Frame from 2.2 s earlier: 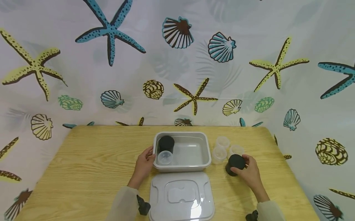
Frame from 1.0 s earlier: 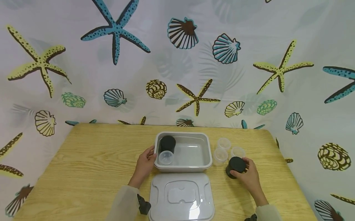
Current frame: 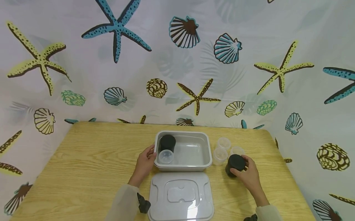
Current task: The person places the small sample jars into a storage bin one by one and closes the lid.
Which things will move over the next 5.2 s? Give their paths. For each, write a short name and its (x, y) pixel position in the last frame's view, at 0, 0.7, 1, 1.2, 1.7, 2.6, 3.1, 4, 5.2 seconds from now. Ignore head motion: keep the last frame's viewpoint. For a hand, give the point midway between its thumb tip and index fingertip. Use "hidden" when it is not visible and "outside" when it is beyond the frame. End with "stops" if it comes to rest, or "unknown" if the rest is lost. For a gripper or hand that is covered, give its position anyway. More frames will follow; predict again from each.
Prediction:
black sample jar: (236, 166) (234, 163) (234, 162) (233, 161) (232, 159) (228, 153) (225, 150) (216, 147) (203, 146)
right hand: (222, 156) (220, 154) (220, 153) (220, 153) (218, 151) (215, 146) (211, 143) (203, 140) (192, 140)

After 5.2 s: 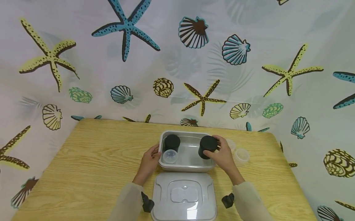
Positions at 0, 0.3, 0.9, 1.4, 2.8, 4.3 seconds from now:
black sample jar: (208, 147) (205, 147) (199, 146) (195, 147) (189, 147) (187, 146)
right hand: (196, 140) (194, 140) (188, 139) (184, 140) (178, 140) (180, 140)

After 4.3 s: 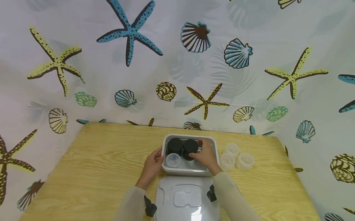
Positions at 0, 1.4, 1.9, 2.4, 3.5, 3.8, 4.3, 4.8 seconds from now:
right hand: (183, 143) (202, 140) (208, 142) (212, 147) (213, 153) stops

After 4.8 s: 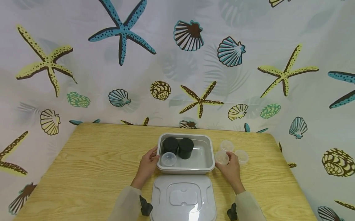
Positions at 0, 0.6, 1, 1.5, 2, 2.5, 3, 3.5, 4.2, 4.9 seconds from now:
clear plastic sample jar: (222, 159) (223, 158) (225, 156) (225, 153) (226, 151) (226, 148) (222, 147) (217, 145) (211, 146) (203, 151)
right hand: (207, 152) (209, 152) (210, 151) (211, 147) (211, 145) (211, 142) (207, 141) (203, 140) (198, 141) (191, 145)

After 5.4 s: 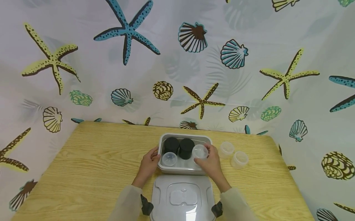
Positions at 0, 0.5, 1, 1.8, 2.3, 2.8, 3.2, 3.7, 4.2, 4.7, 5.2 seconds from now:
clear plastic sample jar: (200, 153) (195, 156) (192, 158) (186, 159) stops
right hand: (188, 148) (184, 151) (181, 152) (176, 154) (175, 154) (175, 154) (174, 154) (176, 154) (178, 154) (182, 151) (187, 150)

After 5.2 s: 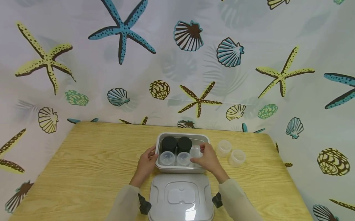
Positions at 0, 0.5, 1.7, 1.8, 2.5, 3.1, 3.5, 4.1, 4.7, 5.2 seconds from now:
right hand: (184, 149) (189, 148) (202, 149) (204, 149) (213, 155) (222, 158) (225, 156) (227, 154) (224, 151) (223, 151)

